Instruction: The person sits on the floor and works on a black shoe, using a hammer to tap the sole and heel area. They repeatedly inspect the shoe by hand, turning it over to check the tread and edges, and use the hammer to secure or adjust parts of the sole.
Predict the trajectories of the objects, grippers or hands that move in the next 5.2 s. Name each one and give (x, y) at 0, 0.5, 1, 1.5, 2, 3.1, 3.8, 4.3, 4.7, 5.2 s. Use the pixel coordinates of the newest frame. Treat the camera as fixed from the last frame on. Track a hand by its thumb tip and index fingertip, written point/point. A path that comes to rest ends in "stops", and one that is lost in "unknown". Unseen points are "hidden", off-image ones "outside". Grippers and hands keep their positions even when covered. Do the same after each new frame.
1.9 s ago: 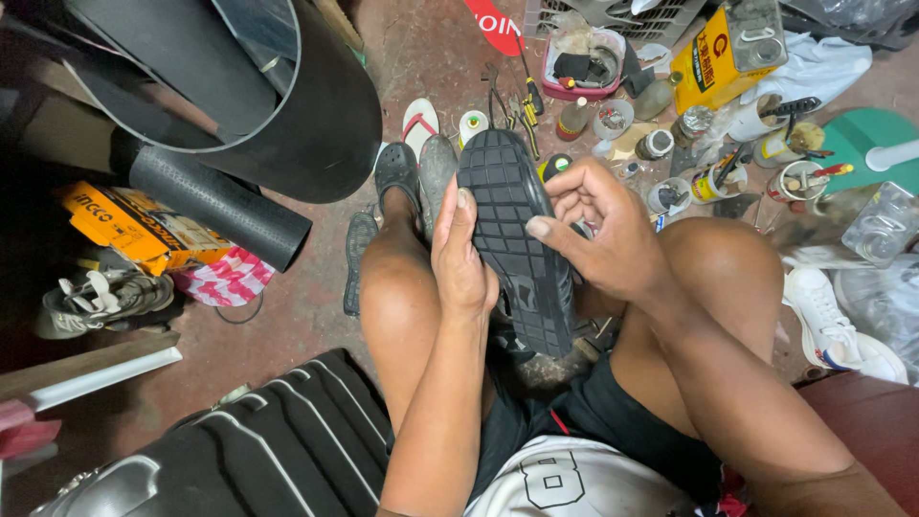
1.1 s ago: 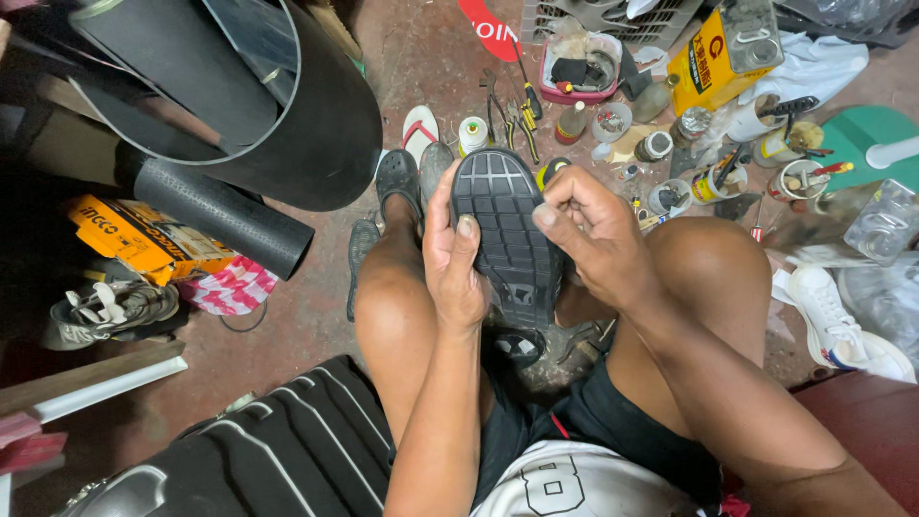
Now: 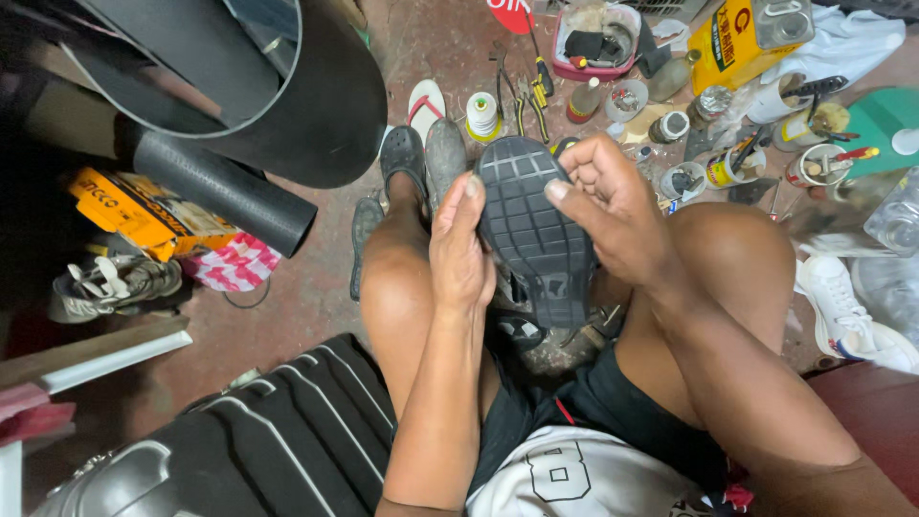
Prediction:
black leather loafer: (536, 230) (548, 241) (542, 234) (565, 170) (519, 160) (517, 203) (541, 185) (572, 146) (568, 171) (518, 213)
left hand: (471, 183)/(496, 173) (447, 187)/(503, 163) (450, 172)/(504, 172) (500, 198)/(527, 193) (466, 191)/(517, 170) (513, 190)/(519, 181) (559, 160)/(539, 193) (482, 147)/(502, 130) (576, 253)/(562, 161) (497, 141)/(532, 141)
right hand: (554, 188)/(556, 170) (579, 156)/(560, 156) (569, 146)/(557, 150) (640, 99)/(613, 87) (564, 180)/(559, 116) (552, 215)/(536, 171) (594, 161)/(535, 182) (611, 153)/(555, 142) (598, 159)/(552, 154) (603, 183)/(561, 145)

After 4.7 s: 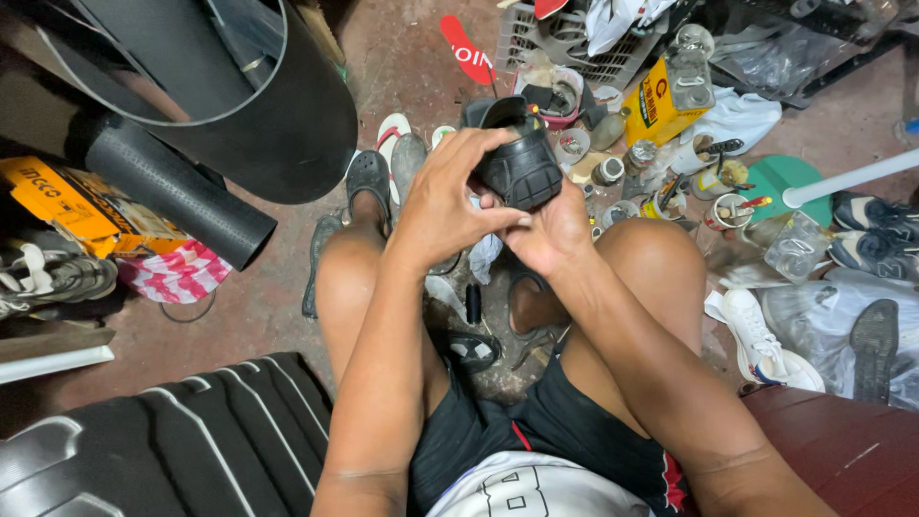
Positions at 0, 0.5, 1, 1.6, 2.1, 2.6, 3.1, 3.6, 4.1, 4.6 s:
black leather loafer: (517, 155) (473, 185) (498, 186) (508, 194) (507, 196) (501, 193) (495, 195) (501, 182) (501, 177) (506, 197)
left hand: (522, 221)/(511, 132) (458, 116)/(487, 123) (519, 163)/(512, 132) (522, 155)/(524, 134) (532, 172)/(532, 145) (523, 166)/(524, 145) (515, 153)/(519, 143) (491, 139)/(516, 143) (500, 147)/(514, 151) (471, 120)/(506, 119)
right hand: (542, 154)/(504, 147) (544, 155)/(511, 133) (551, 137)/(524, 114) (561, 135)/(535, 124) (543, 154)/(529, 132) (549, 143)/(523, 131) (535, 157)/(531, 136) (538, 155)/(527, 123) (520, 167)/(529, 132) (524, 156)/(526, 121)

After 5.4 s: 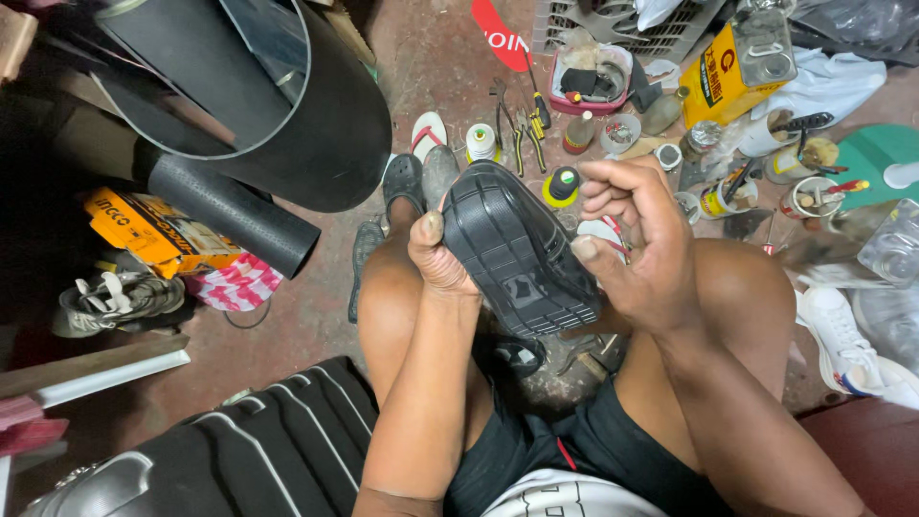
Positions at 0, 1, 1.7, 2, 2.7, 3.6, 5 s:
black leather loafer: (517, 251) (507, 197) (476, 133) (444, 91) (423, 210) (441, 188) (448, 197)
left hand: (431, 220)/(487, 178) (584, 257)/(569, 236) (366, 193)/(361, 172) (325, 180)/(331, 165) (333, 184)/(360, 170) (328, 183)/(341, 173) (462, 214)/(425, 171)
right hand: (572, 240)/(589, 171) (626, 182)/(551, 222) (510, 128)/(499, 128) (503, 96)/(453, 110) (475, 257)/(420, 245) (436, 249)/(466, 196) (682, 328)/(677, 331)

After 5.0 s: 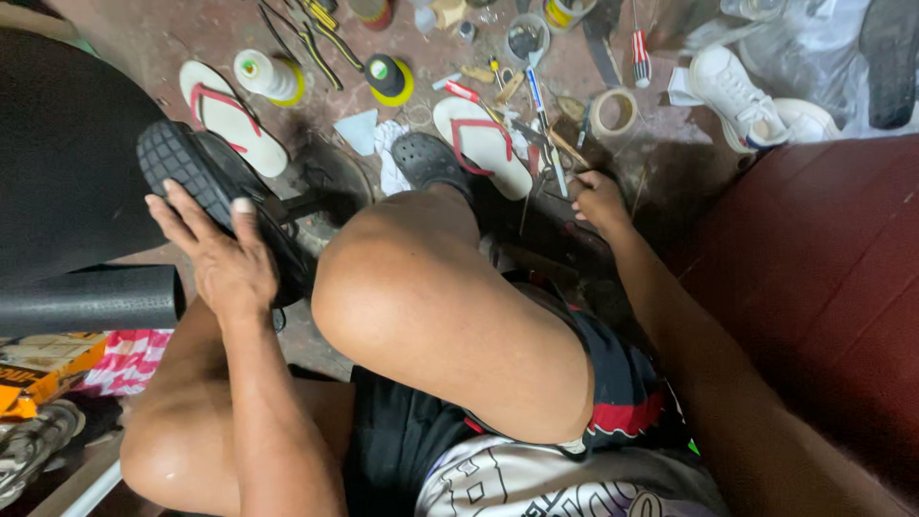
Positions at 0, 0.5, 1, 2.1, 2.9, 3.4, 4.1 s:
black leather loafer: (218, 201) (218, 213) (205, 210) (206, 215) (251, 222) (275, 266) (312, 280)
wooden-handled hammer: hidden (529, 261) hidden (138, 65) (201, 75) (221, 209) (216, 268)
left hand: (249, 210)/(169, 189) (234, 220)/(169, 196) (273, 222)/(147, 200) (278, 226)/(170, 224) (292, 220)/(195, 221) (318, 259)/(212, 264) (355, 275)/(245, 274)
right hand: (570, 183)/(570, 188) (539, 273)/(544, 263) (536, 244)/(538, 239) (202, 86)/(215, 96) (267, 69)/(262, 77) (263, 160)/(288, 179) (271, 233)/(283, 205)

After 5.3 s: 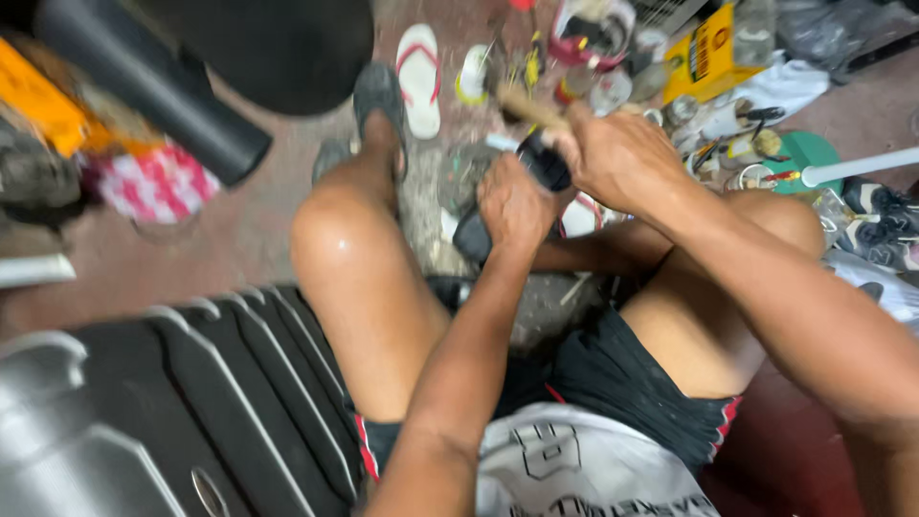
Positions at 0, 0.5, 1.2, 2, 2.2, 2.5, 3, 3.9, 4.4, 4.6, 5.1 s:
black leather loafer: (528, 175) (523, 123) (520, 125) (511, 121) (503, 124) (502, 115) (515, 103) (497, 102) (492, 117) (515, 88) (500, 86)
wooden-handled hammer: (528, 109) (740, 64) (593, 79) (653, 114) (581, 130) (537, 143) (607, 180) (526, 60) (533, 89) (587, 152) (566, 134)
left hand: (563, 184)/(515, 164) (536, 165)/(482, 130) (528, 169)/(475, 132) (527, 169)/(465, 124) (521, 167)/(459, 122) (518, 167)/(455, 120) (514, 148)/(463, 114) (506, 153)/(460, 127) (510, 162)/(457, 126) (510, 148)/(463, 121) (502, 152)/(452, 118)
right hand: (557, 138)/(583, 130) (704, 111)/(671, 124) (602, 131)/(595, 146) (600, 146)/(585, 163) (581, 161)/(568, 186) (548, 169)/(545, 188) (569, 171)/(561, 177) (528, 96)/(539, 87) (546, 126)/(552, 148) (546, 159)/(544, 171) (539, 175)/(546, 192)

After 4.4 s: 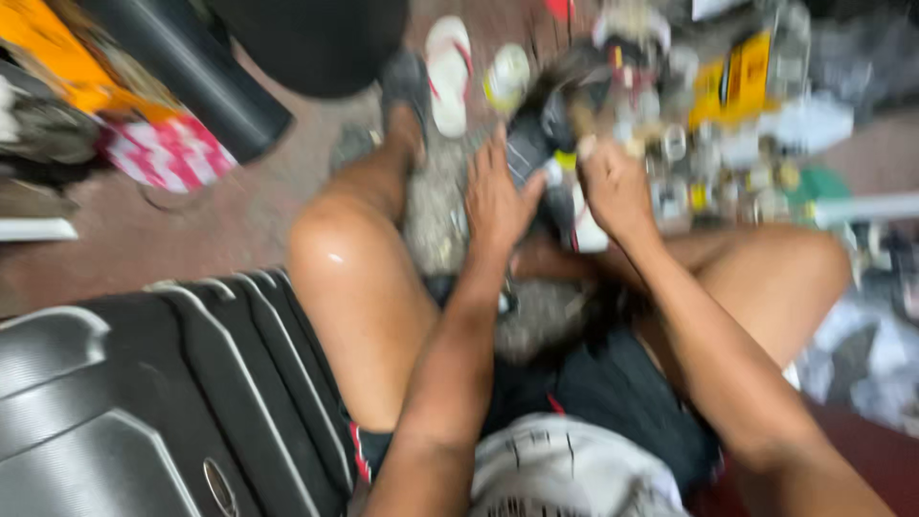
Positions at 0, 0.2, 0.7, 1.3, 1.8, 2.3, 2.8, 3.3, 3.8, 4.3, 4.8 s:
black leather loafer: (534, 129) (562, 103) (548, 99) (549, 103) (549, 115) (552, 90) (530, 101) (530, 107) (548, 81) (529, 84) (522, 65)
wooden-handled hammer: (582, 108) (623, 180) (603, 157) (545, 88) (645, 127) (603, 154) (615, 119) (563, 69) (573, 151) (613, 157) (595, 114)
left hand: (544, 178)/(496, 132) (546, 164)/(502, 127) (537, 166)/(492, 124) (531, 171)/(481, 129) (534, 168)/(489, 120) (539, 158)/(498, 120) (525, 164)/(476, 127) (522, 165)/(477, 127) (538, 138)/(488, 104) (528, 135)/(482, 115) (511, 122)/(482, 91)
right hand: (589, 149)/(589, 171) (579, 180)/(574, 191) (568, 194)/(572, 212) (574, 133)/(573, 148) (617, 148)/(608, 162) (570, 175)/(572, 195) (607, 156)/(592, 159) (562, 121)/(564, 129) (562, 152)/(557, 166) (563, 176)/(566, 189) (579, 147)/(577, 160)

